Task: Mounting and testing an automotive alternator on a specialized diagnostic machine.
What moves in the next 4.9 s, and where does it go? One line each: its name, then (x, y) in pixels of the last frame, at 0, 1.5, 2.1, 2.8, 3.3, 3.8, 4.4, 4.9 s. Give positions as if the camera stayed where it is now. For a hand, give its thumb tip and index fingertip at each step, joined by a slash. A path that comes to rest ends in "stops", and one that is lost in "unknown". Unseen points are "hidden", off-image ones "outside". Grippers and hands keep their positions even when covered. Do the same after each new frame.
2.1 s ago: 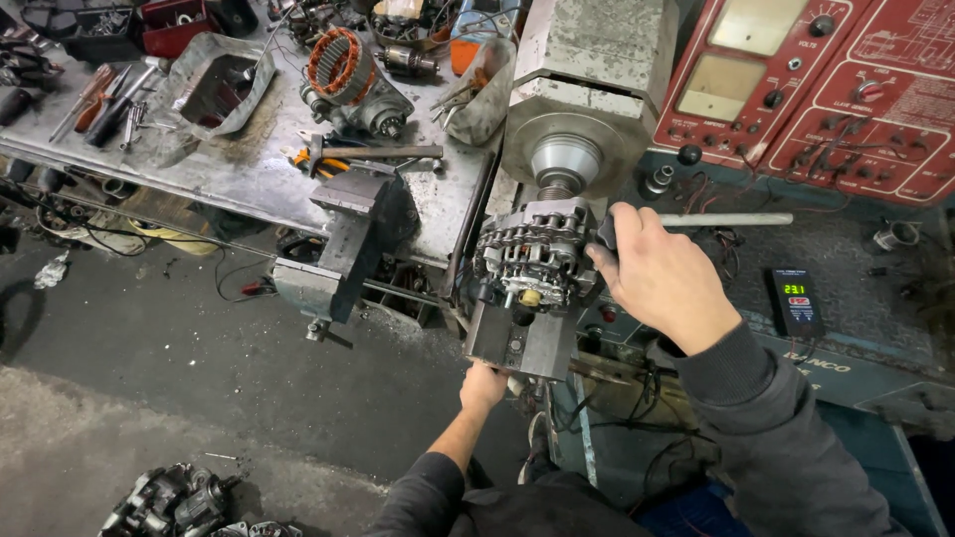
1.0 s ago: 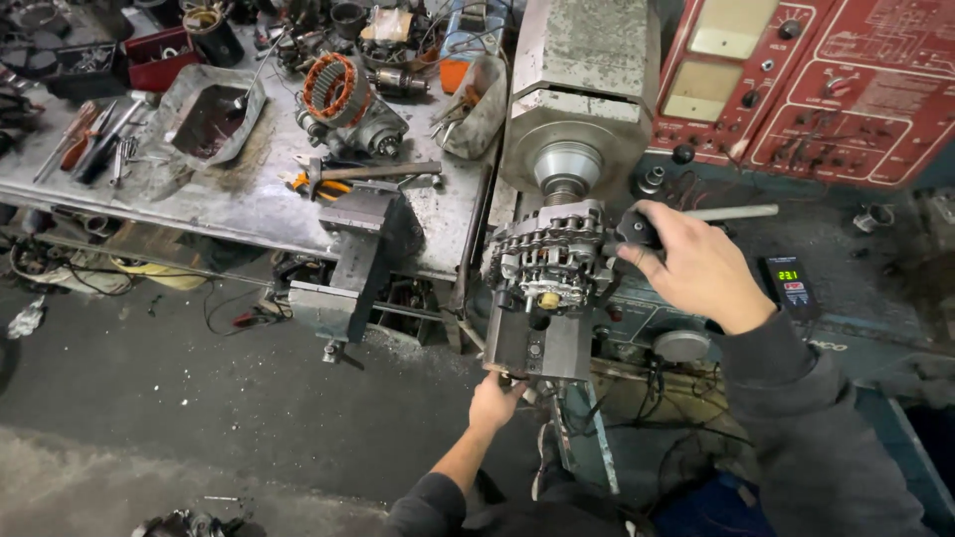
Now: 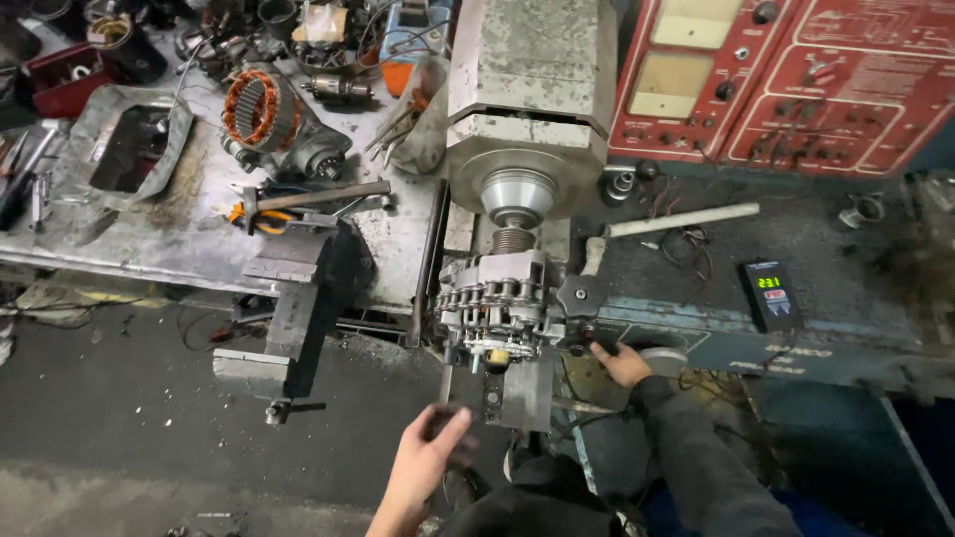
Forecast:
black star clamp knob: (580, 295) (593, 286) (583, 300) (583, 300) (583, 300) (583, 300) (590, 283) (591, 279)
left hand: (470, 420)/(471, 418) (498, 411)/(492, 393) (496, 405)/(490, 392) (496, 401)/(492, 393) (492, 408)/(491, 399) (497, 405)/(486, 389) (503, 404)/(488, 402) (506, 400)/(487, 396)
right hand: (592, 345)/(604, 345) (587, 318)/(590, 258) (591, 344)/(601, 347) (577, 348)/(573, 352) (574, 358)/(585, 356) (605, 311)/(605, 307) (566, 305)/(589, 274) (565, 305)/(587, 267)

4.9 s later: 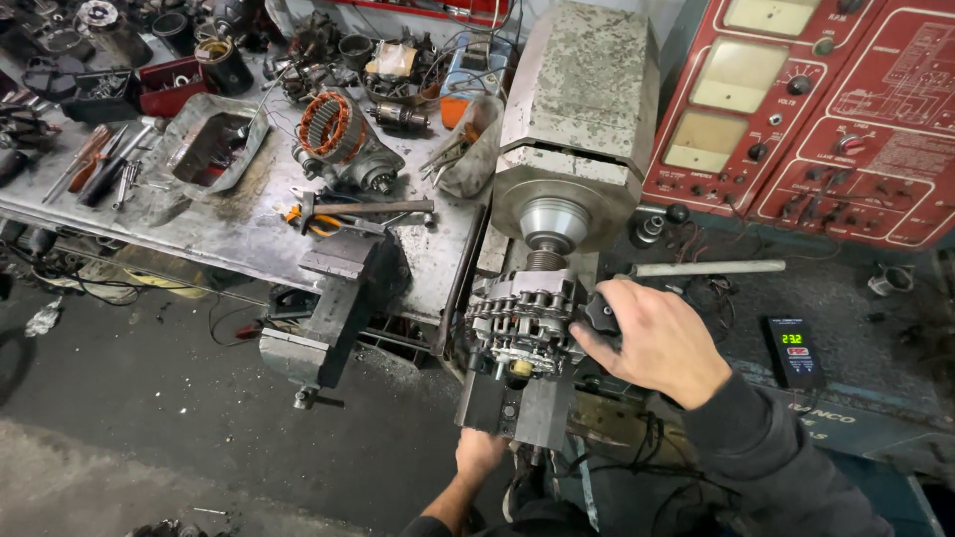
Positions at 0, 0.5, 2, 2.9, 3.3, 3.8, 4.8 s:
left hand: (509, 432)/(491, 426) (507, 438)/(496, 409) (463, 325)/(456, 322) (493, 287)/(490, 295) (488, 286)/(487, 295) (488, 289)/(486, 293) (562, 211)/(564, 232)
right hand: (577, 330)/(601, 297) (583, 328)/(606, 287) (574, 323)/(604, 305) (570, 319)/(600, 298) stops

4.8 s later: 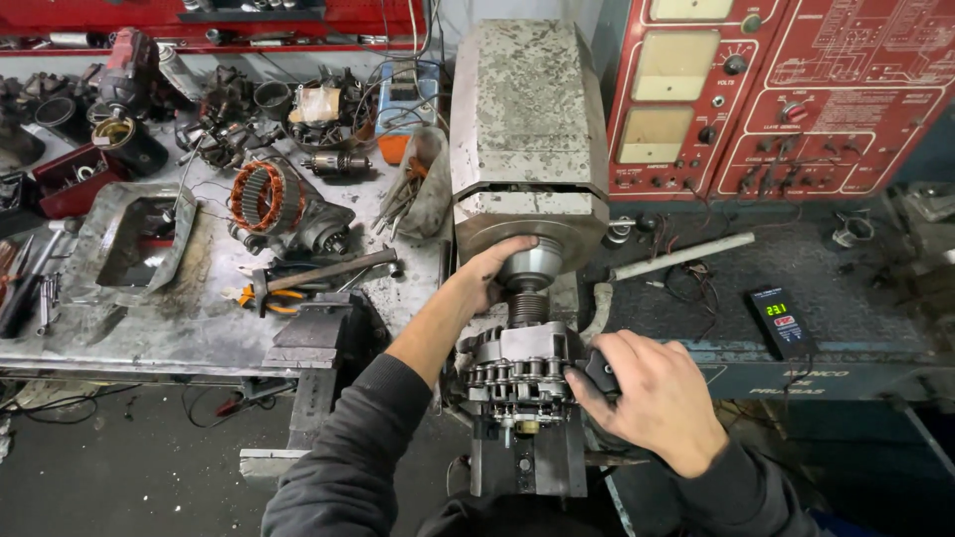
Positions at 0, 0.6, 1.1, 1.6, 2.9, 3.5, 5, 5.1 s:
left hand: (533, 239)/(538, 256) (534, 241)/(538, 254) (529, 235)/(535, 247) (526, 232)/(531, 245) (522, 233)/(531, 246) (513, 237)/(529, 253) (485, 382)/(469, 357) (488, 384)/(469, 356)
right hand: (572, 375)/(596, 350) (569, 374)/(592, 346) (569, 371)/(594, 344) (571, 369)/(597, 340) (569, 375)/(589, 334) (562, 366)/(614, 366) (599, 433)/(594, 393) (608, 457)/(589, 420)

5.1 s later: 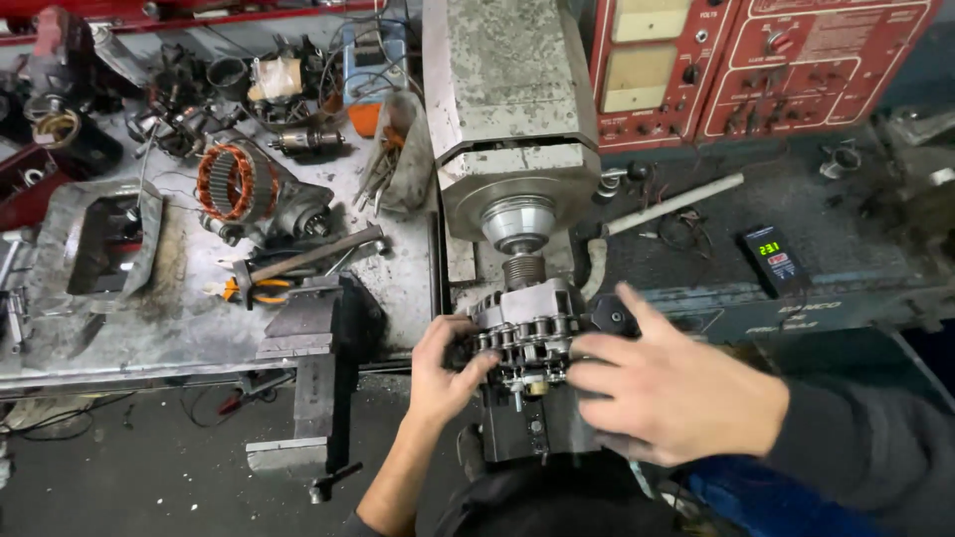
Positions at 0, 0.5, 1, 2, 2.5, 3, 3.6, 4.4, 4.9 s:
black star clamp knob: (613, 315) hidden hidden (630, 315) hidden hidden (625, 321) (625, 318) (642, 321)
right hand: (626, 408)/(605, 374) (614, 418)/(609, 369) (609, 391)/(597, 337) (609, 350)/(611, 315) (617, 370)/(615, 336) (614, 400)/(614, 367) (608, 353)/(615, 311) (618, 404)/(618, 358) (616, 363)/(611, 303)

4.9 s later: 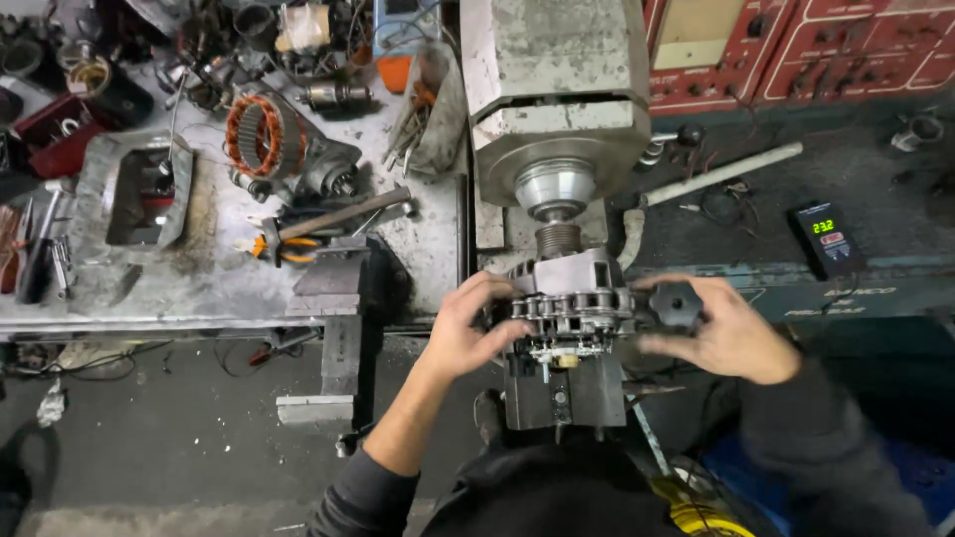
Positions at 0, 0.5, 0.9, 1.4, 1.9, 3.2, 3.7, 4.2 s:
silver alternator: (564, 306) (556, 304) (556, 304) (563, 302) (547, 351) (517, 443) (511, 434) (506, 457)
metal clamping chain: (567, 306) (533, 373) (511, 405) (550, 394) hidden hidden hidden hidden
black star clamp knob: (676, 304) (615, 421) (578, 424) hidden hidden hidden hidden hidden
left hand: (529, 330)/(514, 296) (492, 363)/(486, 325) (476, 417)/(458, 378) (546, 347)/(524, 254) (466, 359)/(492, 301) (472, 431)/(496, 435) (476, 398)/(496, 396) (482, 408)/(504, 405)
right hand: (644, 347)/(643, 284) (602, 426)/(606, 380) (594, 444)/(586, 402) (607, 340)/(600, 262) (583, 390)/(607, 302) (623, 475)/(581, 414) (610, 474)/(578, 414) (615, 452)/(579, 407)

